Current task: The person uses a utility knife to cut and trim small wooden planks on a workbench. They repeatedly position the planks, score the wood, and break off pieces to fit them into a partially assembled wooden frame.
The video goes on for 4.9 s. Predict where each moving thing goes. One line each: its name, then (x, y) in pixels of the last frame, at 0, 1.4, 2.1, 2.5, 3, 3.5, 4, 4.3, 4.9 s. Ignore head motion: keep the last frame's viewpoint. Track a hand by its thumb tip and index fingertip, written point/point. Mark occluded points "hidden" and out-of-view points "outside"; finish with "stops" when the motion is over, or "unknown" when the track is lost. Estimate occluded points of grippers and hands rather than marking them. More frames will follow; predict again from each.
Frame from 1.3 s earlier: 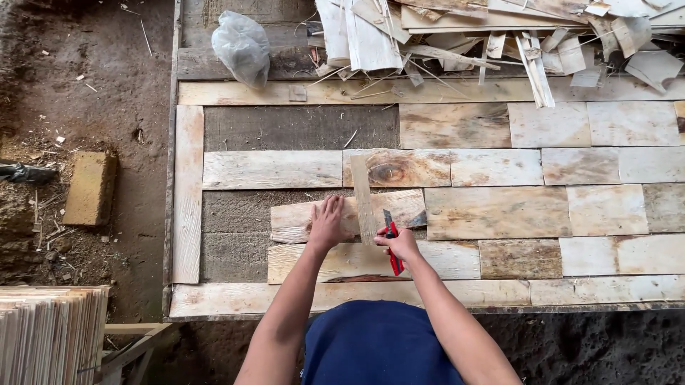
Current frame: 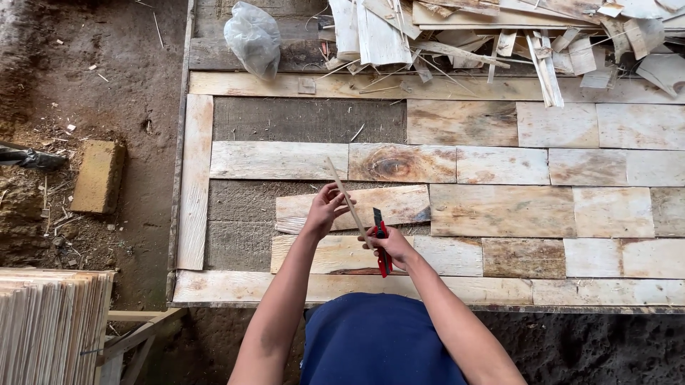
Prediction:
red utility knife: (382, 244) (386, 242) (383, 243) (385, 243) (384, 241) (384, 240) (383, 240) (390, 238) (405, 235)
left hand: (344, 194)/(343, 183) (361, 215)/(354, 190) (360, 223)/(358, 195) stops
right hand: (366, 239)/(365, 233) (368, 239)/(371, 235) (369, 241)/(370, 237) (369, 241)/(371, 237) (368, 241)/(372, 237) (368, 240)/(372, 236) (369, 240)/(373, 236) (375, 239)/(377, 236) (396, 249)/(398, 236)

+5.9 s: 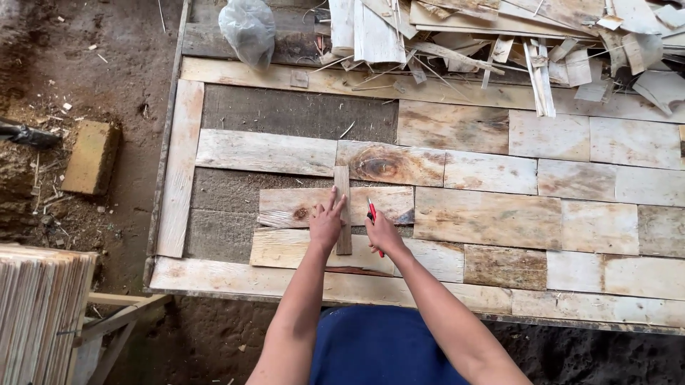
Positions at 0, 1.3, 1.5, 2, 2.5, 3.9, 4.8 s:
red utility knife: (375, 224) (350, 205) (350, 205) (352, 234) (355, 245) (352, 220) (358, 227)
right hand: (365, 220)/(369, 224) (340, 205)/(349, 213) (341, 205)/(350, 211) (345, 234)/(353, 240) (348, 246)/(353, 255) (345, 221)/(356, 225) (352, 225)/(357, 232)

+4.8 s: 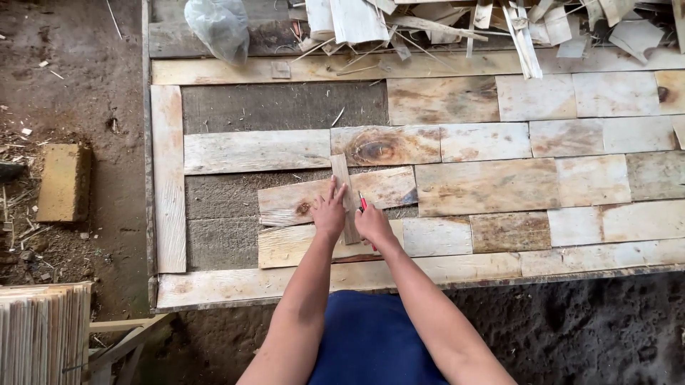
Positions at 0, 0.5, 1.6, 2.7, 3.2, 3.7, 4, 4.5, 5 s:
red utility knife: (365, 212) (354, 187) (362, 224) (352, 187) (356, 202) (361, 224) (364, 230) (357, 192) (351, 187)
right hand: (359, 210)/(364, 217) (347, 191)/(357, 196) (355, 228)/(365, 231) (341, 192)/(352, 198) (348, 206)/(358, 210) (355, 228)/(365, 231) (355, 232)/(366, 237) (350, 194)/(359, 199) (343, 193)/(353, 198)

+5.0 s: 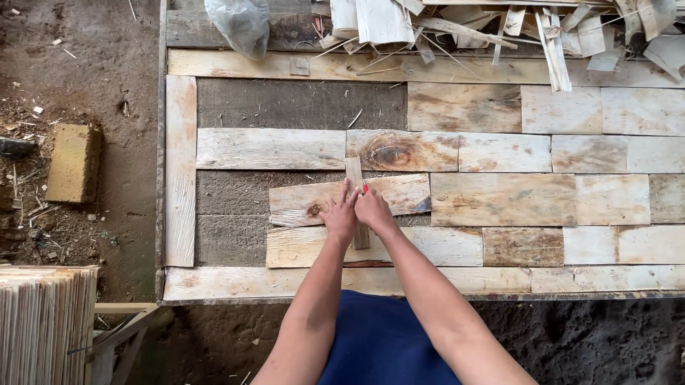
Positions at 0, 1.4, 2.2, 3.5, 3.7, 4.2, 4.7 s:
red utility knife: (366, 194) (383, 219) (488, 201) (482, 235) stops
narrow wooden straightedge strip: (358, 202) (359, 196) (476, 171) stops
thin wooden plank with a knot: (349, 200) (349, 200) (354, 199) (368, 199) (365, 198) (351, 198) (353, 200)
left hand: (352, 207)/(358, 191) (359, 208)/(349, 183) (362, 224)/(367, 182) (378, 234)/(389, 174) (379, 232)/(392, 170) (359, 231)/(367, 175) (357, 232)/(367, 180)
right hand: (357, 198)/(366, 203) (358, 231)/(378, 220) (466, 208)/(477, 207) (453, 188)/(440, 202) (441, 186)/(429, 194) (439, 186)/(443, 181) (430, 188)/(436, 185)

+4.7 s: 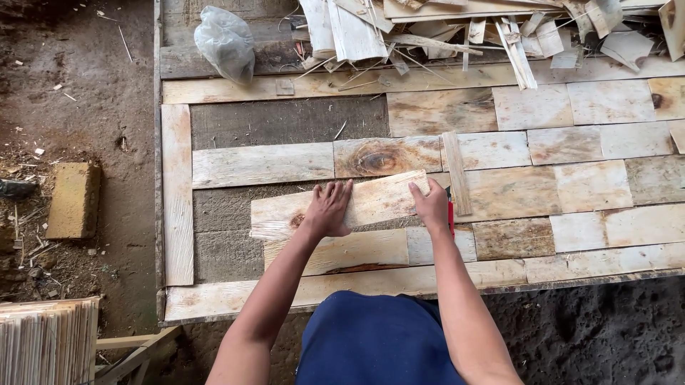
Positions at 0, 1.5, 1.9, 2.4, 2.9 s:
thin wooden plank with a knot: (339, 204) (329, 217) (336, 216) (279, 217) (300, 171)
short brown-stained plank piece: hidden hidden hidden (399, 196) (416, 186)
left hand: (345, 234)/(350, 183) (353, 181)/(338, 197) (350, 182)/(338, 200) (342, 175)/(330, 190) (366, 147)/(352, 158)
right hand: (410, 186)/(416, 183) (410, 176)/(417, 202) (409, 177)/(415, 203) (433, 178)/(429, 197) (457, 182)/(447, 187)

